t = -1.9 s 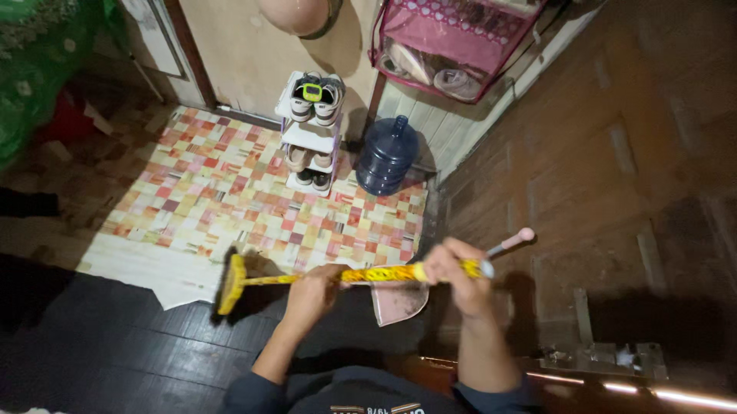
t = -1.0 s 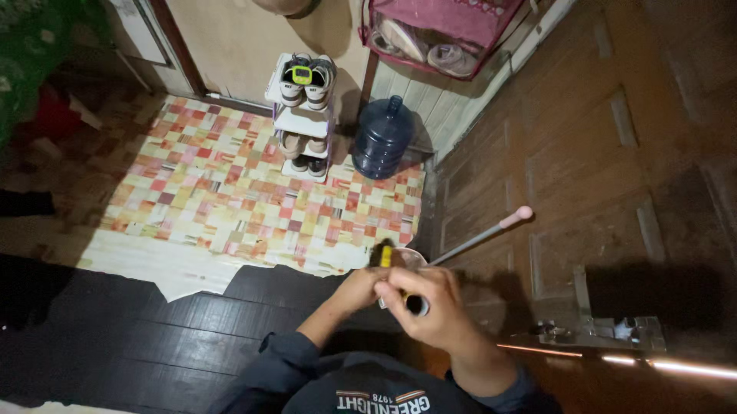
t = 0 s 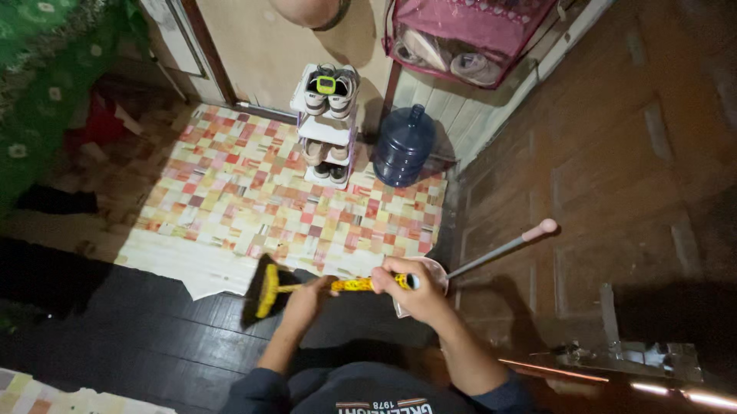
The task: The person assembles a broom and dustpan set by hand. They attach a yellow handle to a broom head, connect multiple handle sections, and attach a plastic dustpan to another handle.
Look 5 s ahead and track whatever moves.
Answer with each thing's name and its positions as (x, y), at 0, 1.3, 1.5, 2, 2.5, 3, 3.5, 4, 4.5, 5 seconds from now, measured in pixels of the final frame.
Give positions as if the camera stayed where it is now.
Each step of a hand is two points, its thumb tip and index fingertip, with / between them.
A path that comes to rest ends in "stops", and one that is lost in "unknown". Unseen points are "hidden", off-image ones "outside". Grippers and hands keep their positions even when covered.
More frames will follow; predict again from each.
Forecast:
yellow broom with patterned handle: (339, 285) (362, 272) (336, 276) (396, 269) (331, 248) (351, 270) (354, 271) (218, 298) (293, 282) (284, 300)
left hand: (330, 288)/(335, 276) (349, 280)/(351, 266) (337, 283)/(334, 267) (385, 278)/(395, 248) (363, 229)/(344, 163) (412, 252)/(432, 224) (356, 269)/(372, 256) (128, 285)/(142, 256) (304, 275)/(321, 261) (226, 298)/(239, 282)
right hand: (377, 271)/(381, 281) (437, 262)/(436, 275) (381, 257)/(381, 267) (395, 248)/(407, 255) (325, 267)/(325, 257) (366, 229)/(353, 220) (329, 273)/(327, 262) (253, 308)/(242, 304) (289, 272)/(290, 252) (304, 298)/(296, 292)

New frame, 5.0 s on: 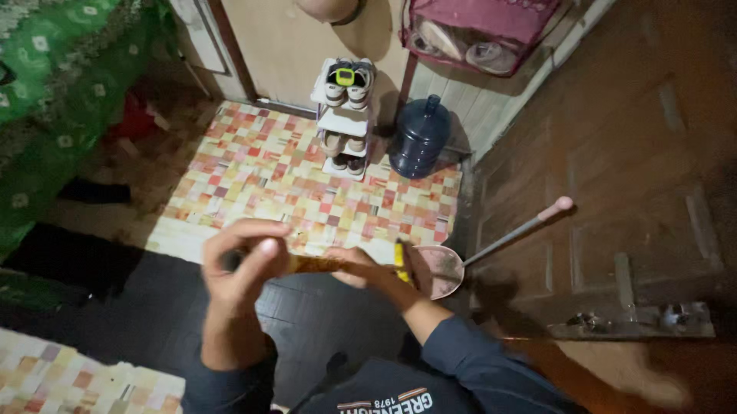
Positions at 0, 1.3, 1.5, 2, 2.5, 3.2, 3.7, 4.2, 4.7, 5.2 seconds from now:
yellow broom with patterned handle: (317, 263) (283, 320) (275, 318) (386, 273) (415, 254) (412, 200) (392, 172) (389, 139) (440, 94) (469, 59)
pink long-handled dustpan: (440, 270) (440, 270) (440, 270) (440, 270) (440, 270) (441, 256) (442, 248) (451, 184) (466, 166) (467, 160)
left hand: (272, 244)/(283, 229) (240, 361)/(251, 344) (311, 320)/(323, 303) (424, 282)/(440, 272) (437, 283)/(449, 288) (411, 189)/(419, 184) (391, 150)/(396, 142) (371, 123)/(373, 113) (437, 79)/(438, 73) (468, 44)/(473, 36)
right hand: (332, 271)/(324, 265) (295, 311)/(285, 304) (274, 311)/(263, 303) (378, 263)/(368, 261) (395, 267)/(393, 257) (532, 191)/(554, 177) (545, 166)/(546, 161) (551, 110)/(562, 101) (545, 89)/(554, 82) (548, 87)/(558, 71)

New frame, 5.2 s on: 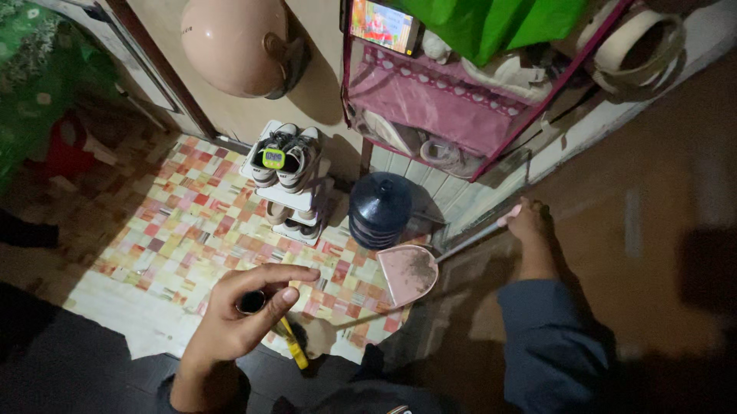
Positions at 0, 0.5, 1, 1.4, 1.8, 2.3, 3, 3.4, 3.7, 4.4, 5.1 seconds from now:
yellow broom with patterned handle: (282, 327) (267, 329) (168, 388) (242, 356) (247, 349) (197, 305) (267, 334) (249, 346) (221, 330) (275, 346) (264, 360)
pink long-handled dustpan: (411, 273) (389, 294) stops
left hand: (294, 293)/(306, 277) (250, 320)/(268, 304) (210, 404)/(238, 394) (241, 366)/(260, 357) (161, 389)/(176, 385) (202, 323)/(207, 303) (305, 317)/(307, 307) (300, 321)/(305, 313) (250, 312)/(250, 300) (307, 329)/(312, 314) (310, 332)/(314, 319)
right hand: (508, 215)/(524, 195) (301, 338)/(303, 325) (193, 364)/(193, 351) (269, 317)/(269, 308) (273, 331)/(264, 317) (214, 334)/(206, 295) (269, 309)/(276, 336) (202, 352)/(224, 378) (243, 311)/(251, 333) (247, 360)/(251, 375) outside

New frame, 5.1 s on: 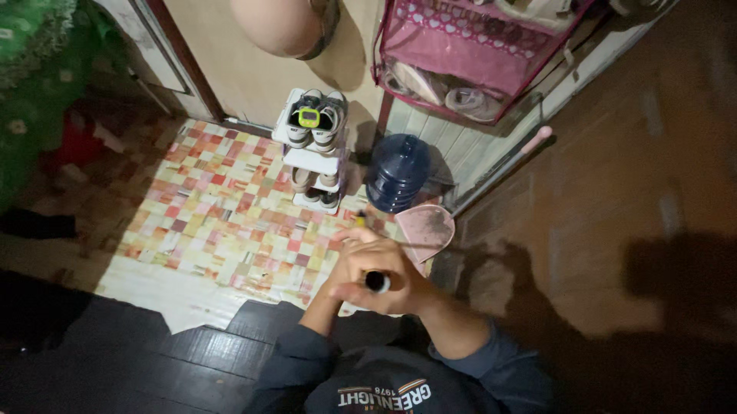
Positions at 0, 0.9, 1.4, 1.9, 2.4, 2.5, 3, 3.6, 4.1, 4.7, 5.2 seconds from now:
yellow broom with patterned handle: (368, 253) (379, 266) (392, 259) (295, 283) (371, 265) (392, 261) (446, 257) (335, 285) (353, 274) (443, 250) (386, 281)
left hand: (379, 254)/(380, 245) (394, 252)/(392, 246) (409, 252)/(408, 240) (300, 281)/(301, 269) (377, 260)/(377, 254) (396, 257)/(399, 247) (462, 258)/(465, 241) (339, 274)/(335, 243) (358, 265)/(358, 247) (452, 257)/(461, 241) (401, 279)/(402, 258)
right hand: (337, 298)/(368, 288) (388, 273)/(392, 271) (391, 285)/(417, 286) (331, 267)/(343, 277) (400, 236)/(411, 257) (422, 237)/(429, 257) (448, 265)/(465, 271) (365, 280)/(361, 282) (369, 271)/(376, 273) (429, 276)/(444, 282) (408, 287)/(419, 303)

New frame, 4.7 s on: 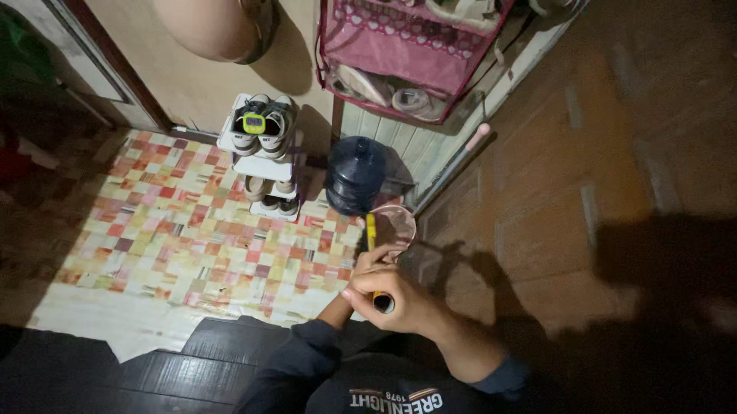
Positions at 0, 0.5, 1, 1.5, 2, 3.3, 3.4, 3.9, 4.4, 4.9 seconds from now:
yellow broom with patterned handle: (375, 262) (309, 303) (269, 306) (357, 270) (357, 282) (376, 263) (389, 263) (357, 285) (264, 314) (378, 261)
left hand: (394, 265)/(403, 248) (337, 294)/(338, 271) (288, 294)/(286, 279) (379, 264)/(383, 254) (385, 280)/(384, 254) (375, 268)/(375, 253) (387, 267)/(387, 251) (342, 289)/(343, 275) (275, 323)/(254, 291) (373, 284)/(369, 250)
right hand: (347, 297)/(364, 302) (310, 318)/(323, 333) (268, 296)/(280, 308) (339, 279)/(349, 284) (344, 311)/(370, 311) (376, 285)/(390, 288) (376, 292)/(400, 292) (430, 287)/(433, 297) (303, 295)/(309, 307) (394, 256)/(410, 270)

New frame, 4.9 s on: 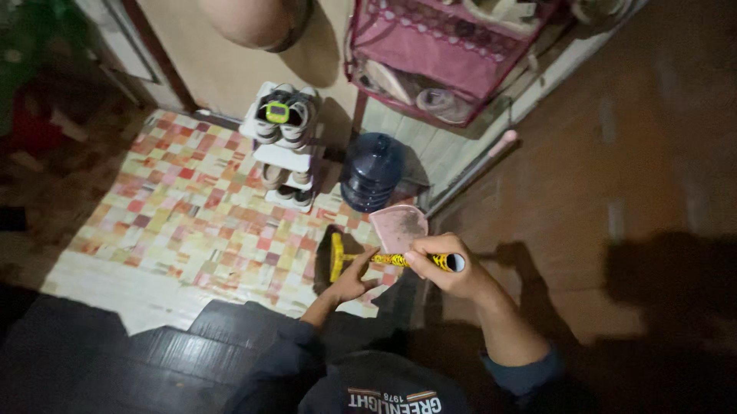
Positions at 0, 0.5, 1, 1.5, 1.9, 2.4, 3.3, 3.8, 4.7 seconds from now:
yellow broom with patterned handle: (389, 260) (425, 257) (281, 286) (298, 293) (386, 265) (395, 272) (345, 273) (423, 257) (289, 284)
left hand: (380, 282)/(378, 248) (414, 263)/(410, 244) (280, 295)/(272, 281) (299, 298)/(295, 284) (382, 268)/(381, 252) (386, 276)/(386, 261) (344, 282)/(341, 266) (412, 260)/(414, 241) (289, 290)/(286, 277)
right hand: (410, 257)/(425, 272) (445, 264)/(465, 278) (346, 257)/(361, 275) (325, 288)/(335, 300) (403, 273)/(404, 277) (459, 307)/(466, 306) (386, 257)/(392, 274) (447, 267)/(456, 270) (330, 259)/(339, 278)

